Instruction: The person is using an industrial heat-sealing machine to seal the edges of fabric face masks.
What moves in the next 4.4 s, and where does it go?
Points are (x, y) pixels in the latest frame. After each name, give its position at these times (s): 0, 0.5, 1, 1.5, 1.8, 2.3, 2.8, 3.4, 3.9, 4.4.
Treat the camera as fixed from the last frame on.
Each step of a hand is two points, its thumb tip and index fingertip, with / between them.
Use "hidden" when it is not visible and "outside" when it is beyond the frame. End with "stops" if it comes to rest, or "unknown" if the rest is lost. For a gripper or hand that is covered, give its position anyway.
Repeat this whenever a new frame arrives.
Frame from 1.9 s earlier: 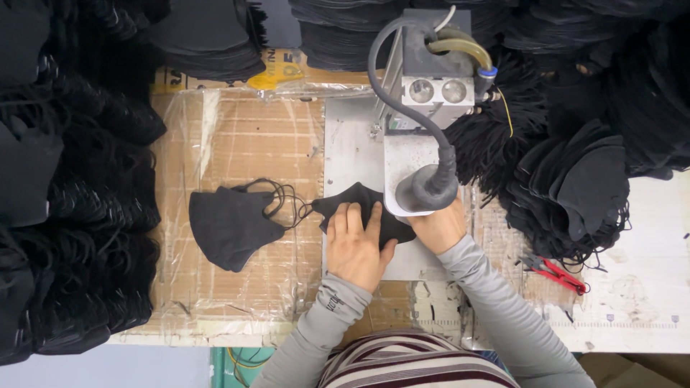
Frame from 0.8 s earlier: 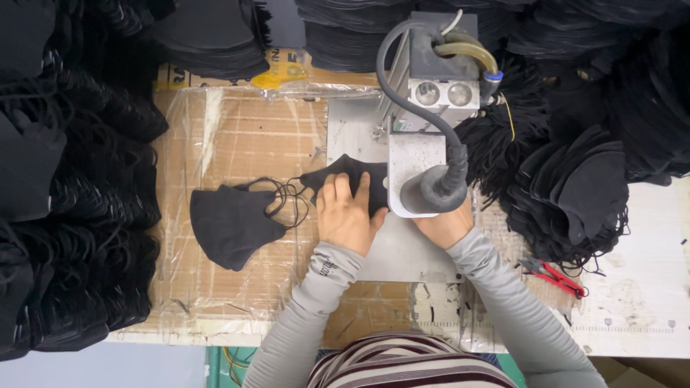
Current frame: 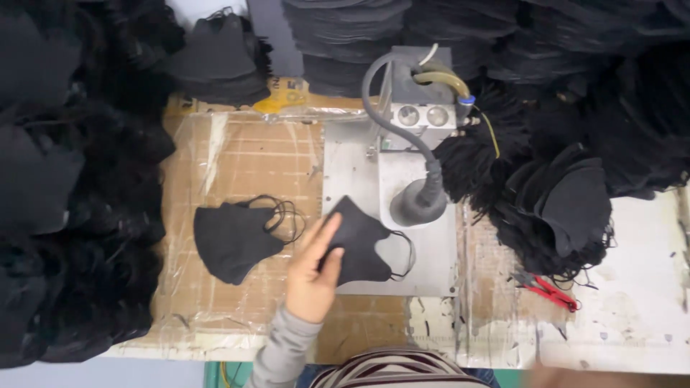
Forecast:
black fabric face mask: (354, 242) (220, 250) (220, 257) stops
black fabric face mask: (578, 205) (578, 205) (563, 186) (582, 214) (468, 305) (365, 259) (351, 248) (347, 237) (345, 233) (337, 207)
left hand: (337, 249)/(333, 215) (219, 268)/(194, 239) (256, 267)/(232, 242) (372, 288)/(369, 267) (414, 309)/(413, 290) (368, 288)/(361, 258) (339, 255)/(344, 234) (380, 264)/(362, 225) (379, 260)/(361, 221) (371, 235)/(350, 197)

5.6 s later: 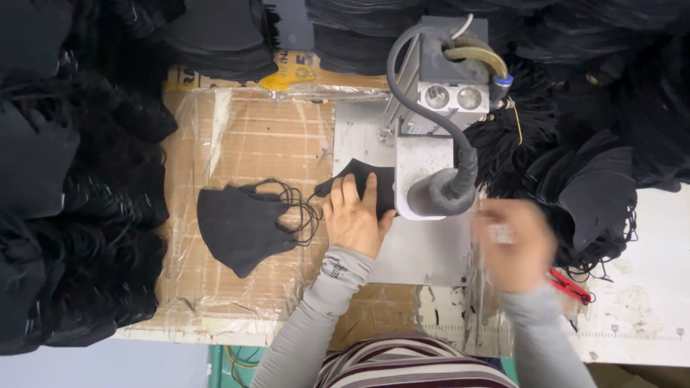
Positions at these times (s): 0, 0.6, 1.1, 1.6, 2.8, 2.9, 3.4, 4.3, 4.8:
black fabric face mask: (362, 185) (256, 228) (272, 268) (267, 229) (248, 232) stops
black fabric face mask: (599, 198) (607, 184) (640, 212) (658, 246) (378, 220) (378, 217) (375, 215) (364, 188) (362, 186)
left hand: (392, 213)/(372, 173) (249, 239)/(239, 208) (245, 265)/(237, 238) (289, 238)/(280, 217) (397, 245)/(397, 211) (402, 246)/(397, 210) (400, 245)/(395, 209) (389, 217)/(384, 184) (389, 215)/(382, 181)
right hand: (477, 220)/(487, 206) (591, 222)/(595, 215) (654, 231)/(654, 228) (617, 263)/(629, 264) (457, 202)/(455, 194) (436, 212)/(434, 201) (417, 207)/(421, 193) (426, 216)/(430, 201) (420, 210)/(424, 193)

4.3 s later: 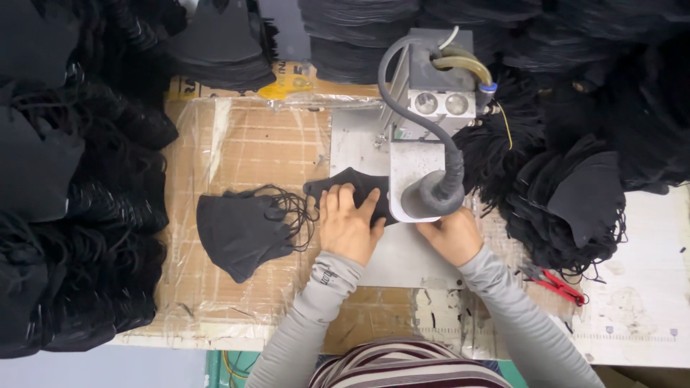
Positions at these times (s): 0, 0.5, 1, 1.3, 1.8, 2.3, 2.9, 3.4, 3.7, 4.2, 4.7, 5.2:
black fabric face mask: (357, 193) (356, 192) (359, 198) (346, 233) (238, 238) stops
black fabric face mask: (588, 196) (588, 196) (588, 196) (588, 196) (604, 187) (466, 305) (399, 247) (377, 225) (372, 222) (369, 219) (358, 194) (357, 187)
left hand: (382, 222)/(376, 189) (382, 219)/(375, 187) (367, 223)/(370, 193) (314, 243)/(318, 214) (242, 253)/(216, 230) (443, 321)/(438, 285) (378, 276)/(380, 260) (393, 249)/(389, 214) (397, 252)/(389, 214) (393, 250)/(386, 212) (385, 226)/(376, 190) (386, 220)/(376, 185)
right hand: (418, 221)/(422, 205) (412, 215)/(416, 198) (412, 227)/(412, 212) (561, 227)/(589, 213) (583, 228)/(596, 220) (444, 302)/(446, 298) (476, 196)/(469, 179) (428, 221)/(426, 211) (413, 213)/(416, 202) (417, 214)/(418, 201) (421, 222)/(421, 209) (414, 214)/(418, 197)

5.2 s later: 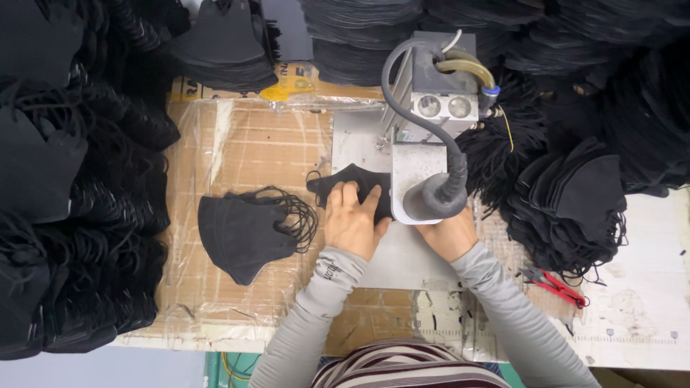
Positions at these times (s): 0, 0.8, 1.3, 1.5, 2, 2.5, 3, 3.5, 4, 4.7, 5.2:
black fabric face mask: (359, 189) (353, 242) (241, 235) (242, 240) stops
black fabric face mask: (591, 196) (591, 196) (591, 188) (595, 202) (445, 283) (398, 250) (370, 226) (367, 223) (361, 214) (358, 190) (358, 189)
left hand: (387, 222)/(377, 186) (322, 251)/(331, 220) (232, 253)/(204, 226) (291, 263)/(280, 244) (424, 302)/(426, 297) (384, 283)/(385, 268) (383, 251)/(388, 222) (394, 254)/(384, 218) (388, 243)/(378, 208) (388, 221)/(375, 187) (389, 220)/(374, 186)
right hand: (415, 215)/(419, 198) (530, 218)/(542, 206) (582, 224)/(591, 208) (584, 240)/(597, 235) (454, 318)/(471, 301) (492, 172)/(488, 163) (431, 225)/(429, 213) (409, 216)/(412, 202) (429, 234)/(425, 226) (416, 216)/(420, 198) (436, 226)/(441, 220)

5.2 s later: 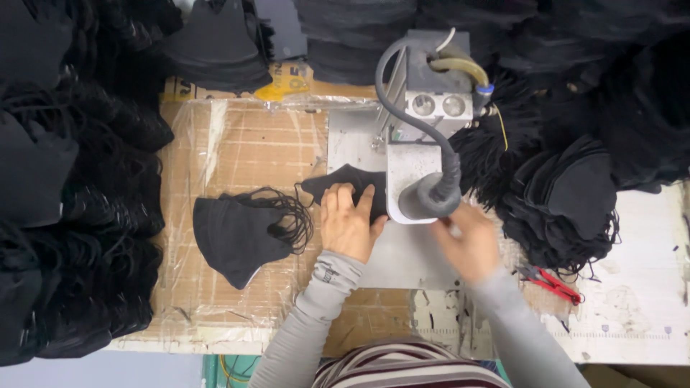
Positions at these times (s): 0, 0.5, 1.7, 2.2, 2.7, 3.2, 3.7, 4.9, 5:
black fabric face mask: (354, 189) (357, 235) (233, 239) stops
black fabric face mask: (582, 195) (582, 195) (442, 286) (384, 251) (367, 231) (366, 224) (362, 224) (353, 193) (353, 194)
left hand: (385, 220)/(370, 185) (328, 242)/(335, 216) (432, 315)/(423, 280) (388, 279)/(384, 255) (386, 255)/(386, 219) (391, 253)/(385, 218) (387, 253)/(381, 218) (378, 222)/(373, 190) (378, 222)/(373, 190)

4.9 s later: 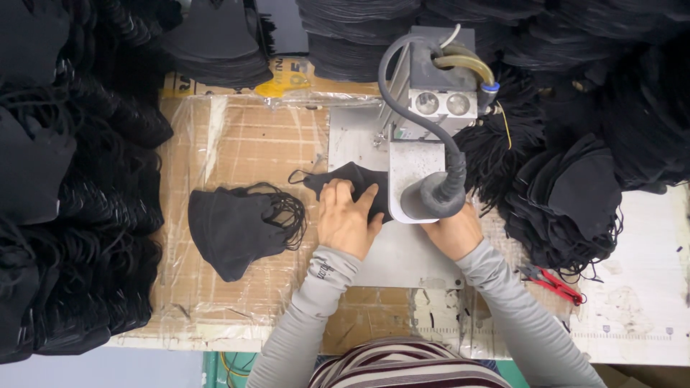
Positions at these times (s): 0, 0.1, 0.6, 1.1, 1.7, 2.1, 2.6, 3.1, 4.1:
black fabric face mask: (355, 188) (355, 188) (363, 200) (251, 218) (236, 233) stops
black fabric face mask: (586, 192) (586, 192) (586, 192) (586, 192) (445, 280) (412, 230) (421, 229) (410, 247) (374, 233)
left hand: (380, 217)/(376, 184) (380, 216)/(376, 184) (375, 224)/(368, 191) (248, 238)/(234, 209) (440, 303)/(428, 276) (379, 277)/(384, 264) (409, 263)/(403, 233) (385, 269)/(384, 250) (402, 260)/(384, 220)
right hand: (421, 214)/(422, 199) (422, 213)/(422, 200) (432, 221)/(434, 208) (577, 230)/(604, 205) (455, 290)/(461, 275) (469, 227)/(460, 212) (476, 175)/(476, 169) (444, 245)/(427, 226) (423, 226)/(422, 222)

